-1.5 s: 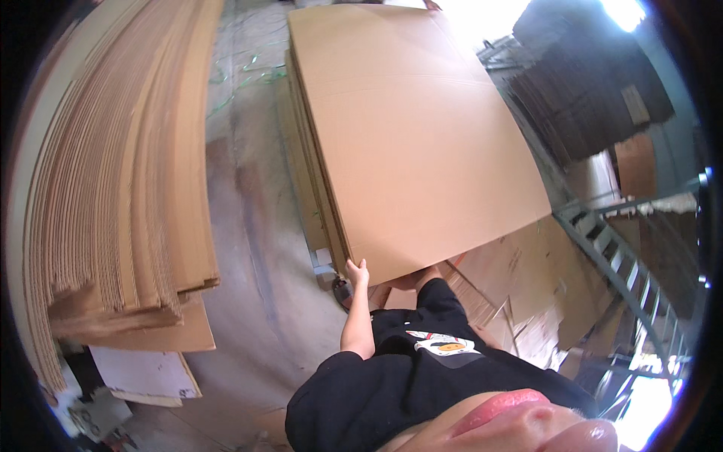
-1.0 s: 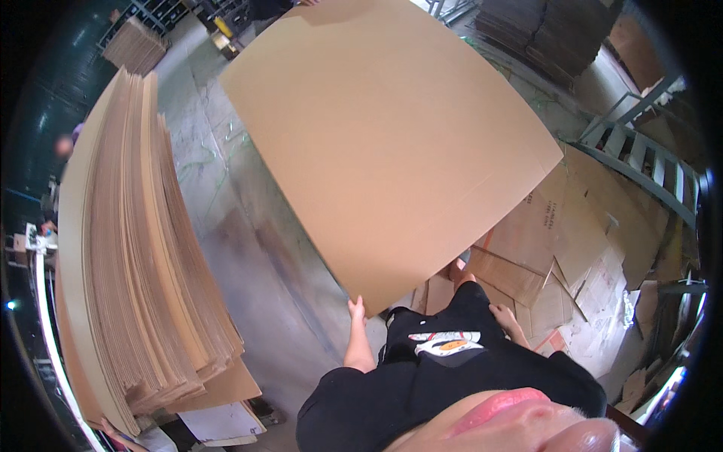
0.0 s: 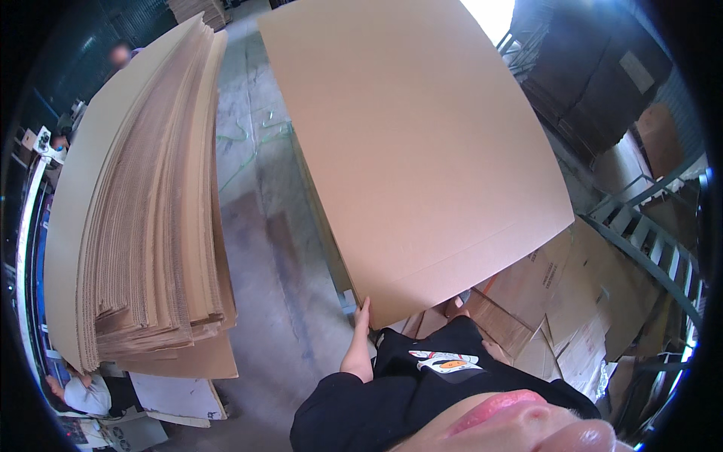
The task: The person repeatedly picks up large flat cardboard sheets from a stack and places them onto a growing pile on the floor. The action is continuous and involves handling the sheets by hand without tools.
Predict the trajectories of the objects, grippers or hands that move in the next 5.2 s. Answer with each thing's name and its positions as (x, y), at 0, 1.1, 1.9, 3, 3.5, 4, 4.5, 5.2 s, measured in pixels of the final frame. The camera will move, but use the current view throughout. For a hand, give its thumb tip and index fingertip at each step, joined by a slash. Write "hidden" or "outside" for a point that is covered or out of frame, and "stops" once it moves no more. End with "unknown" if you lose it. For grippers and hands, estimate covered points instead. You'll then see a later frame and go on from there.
bundle of large brown cardboard sheets: (418, 147) (423, 147) (442, 151) (423, 148) (404, 156) (408, 160) (444, 137) (433, 106)
left hand: (362, 296)/(360, 299) (331, 274)/(329, 294) (346, 265)/(363, 244) (336, 209)/(339, 215) (357, 278)/(362, 287) (355, 332)/(358, 340) (400, 281)/(397, 286) (394, 327)/(386, 334)
right hand: (479, 336)/(480, 341) (520, 287)/(509, 291) (515, 261)/(504, 253) (532, 253)/(516, 253) (436, 285)/(417, 294) (406, 299)/(407, 309) (510, 237)/(498, 239) (521, 163)/(523, 166)

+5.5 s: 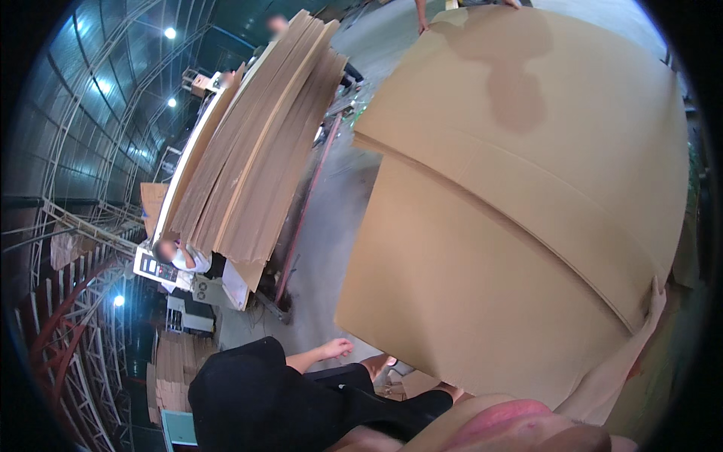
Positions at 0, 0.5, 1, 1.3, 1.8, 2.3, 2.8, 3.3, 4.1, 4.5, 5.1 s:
bundle of large brown cardboard sheets: (542, 130) (515, 177) (470, 201) (440, 197) (402, 184) (370, 149) (282, 87) (155, 67) (157, 194) (155, 202) (145, 199)
left hand: (353, 345)/(352, 348) (438, 329)/(454, 341) (390, 324)/(404, 328) (380, 315)/(395, 313) (368, 316)/(388, 322) (323, 286)/(342, 286) (295, 239)/(321, 237) (225, 166)/(230, 146) (255, 293)/(259, 285) (293, 360)/(298, 354) (217, 247)/(208, 256)
right hand: (656, 279)/(658, 283) (540, 393)/(537, 387) (504, 395)/(495, 374) (527, 374)/(521, 357) (455, 398)/(459, 375) (530, 391)/(543, 367) (439, 386)/(484, 344) (48, 230)/(31, 175) (179, 238)/(177, 226) (181, 227)/(176, 212) outside/(517, 451)

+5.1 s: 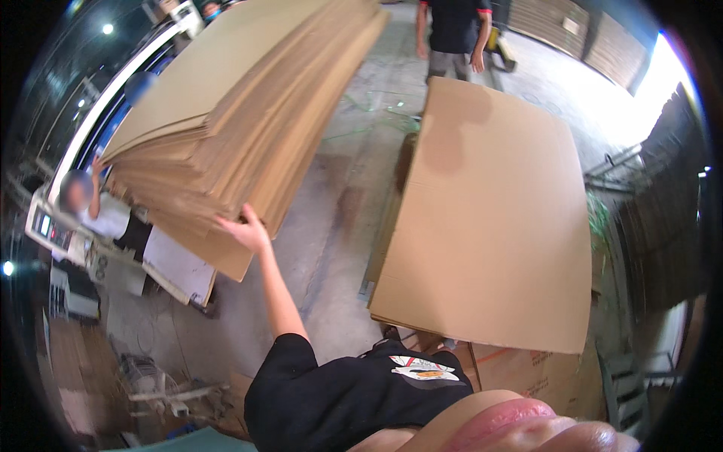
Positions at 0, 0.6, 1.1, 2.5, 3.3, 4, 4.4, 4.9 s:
bundle of large brown cardboard sheets: (491, 203) (491, 203) (491, 203) (491, 203) (477, 206) (478, 205) (472, 203) (489, 233)
left hand: (245, 204)/(215, 216) (334, 289)/(313, 287) (375, 352)/(374, 359) (374, 286)/(374, 287) (393, 296)/(391, 301) (390, 295)/(385, 302) (388, 298)/(387, 302) (383, 280)/(374, 288)
right hand: (535, 402)/(528, 393) (490, 328)/(484, 330) (484, 341)/(477, 346) (465, 343)/(462, 347) (463, 377)/(463, 382) (462, 374)/(461, 379) (464, 377)/(462, 383) (460, 386)/(457, 391)

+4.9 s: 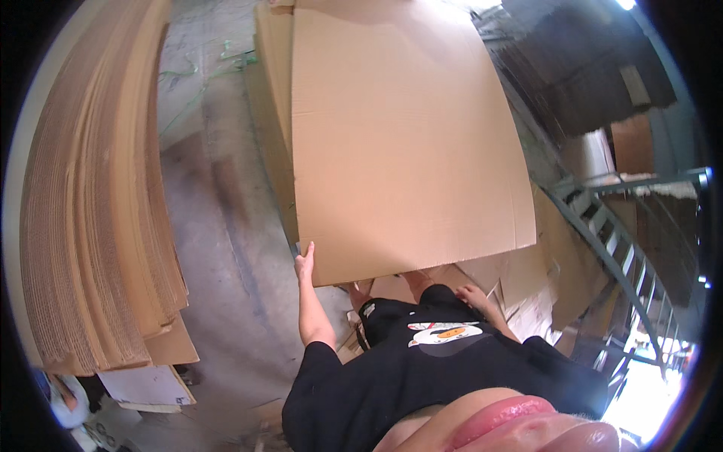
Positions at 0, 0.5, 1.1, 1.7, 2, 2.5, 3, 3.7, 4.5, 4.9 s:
bundle of large brown cardboard sheets: (407, 136) (431, 131) (470, 96) (470, 96) (470, 96) (469, 95) (443, 106) (519, 66) outside (78, 66)
left hand: (313, 244)/(308, 256) (293, 224)/(284, 235) (315, 246)/(315, 255) (366, 279)/(362, 286) (371, 224)/(379, 231) (403, 208)/(403, 211) (336, 252)/(343, 251) (369, 221)/(382, 221) (340, 208)/(359, 199) (345, 202)/(364, 200)
right hand: (459, 289)/(458, 293) (482, 299)/(477, 302) (495, 248)/(480, 251) (452, 271)/(443, 275) (485, 221)/(477, 222) (468, 199)/(459, 207) (454, 229)/(439, 231) (556, 204)/(543, 199) unknown

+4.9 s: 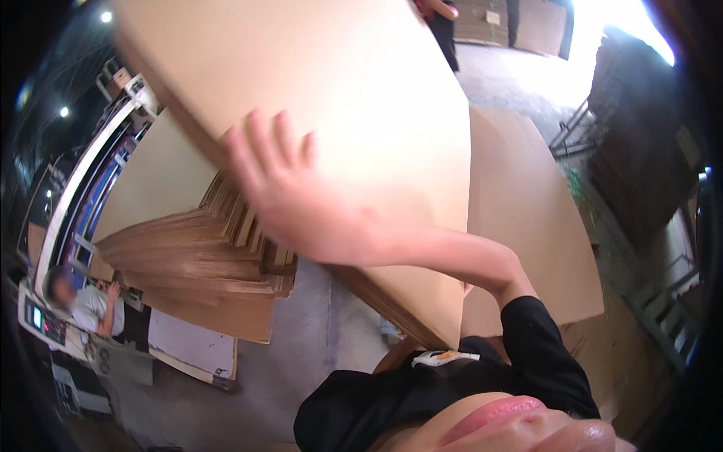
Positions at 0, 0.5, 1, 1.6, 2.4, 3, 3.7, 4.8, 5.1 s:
bundle of large brown cardboard sheets: (339, 113) (282, 132) (215, 121) (197, 122) (191, 143) stops
left hand: (428, 235)/(439, 234) (373, 151)/(376, 154) (264, 121)/(276, 113) (229, 190)/(195, 176) (250, 239)/(213, 231) (250, 256)/(214, 244) (259, 244)/(228, 234) stops
right hand: (274, 193)/(245, 132) (388, 285)/(365, 230) (472, 288)/(473, 279) (465, 329)/(467, 332) (503, 350)/(502, 354) (510, 342)/(507, 349) (482, 349)/(483, 355) (467, 364)/(468, 363) (466, 365)/(467, 362)

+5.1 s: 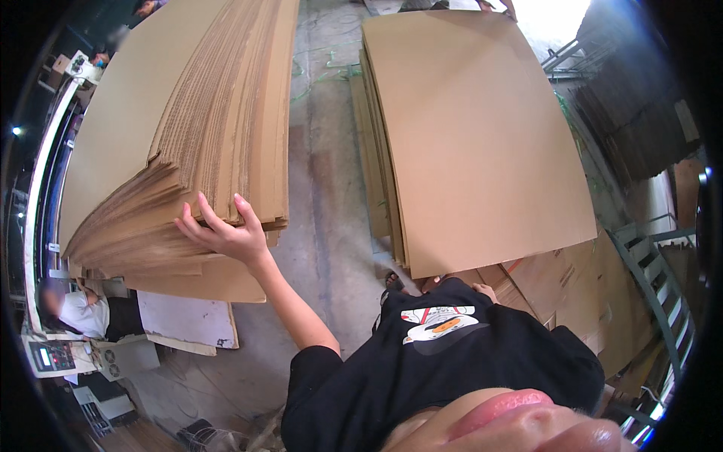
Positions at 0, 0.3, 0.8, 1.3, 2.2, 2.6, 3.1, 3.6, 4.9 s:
left hand: (235, 196)/(201, 193) (235, 197)/(201, 195) (230, 193)/(200, 190) (311, 211)/(283, 207) (392, 287)/(386, 289) (419, 282)/(413, 285) (471, 249)/(466, 248) (516, 204)/(516, 188) (434, 260)/(426, 263)
right hand: (471, 293)/(471, 290) (478, 299)/(478, 294) (495, 302)/(492, 307) (497, 297)/(493, 302) (505, 309)/(499, 312) (526, 282)/(519, 284) (567, 228)/(561, 225) (574, 208)/(568, 202) (526, 319)/(517, 320)

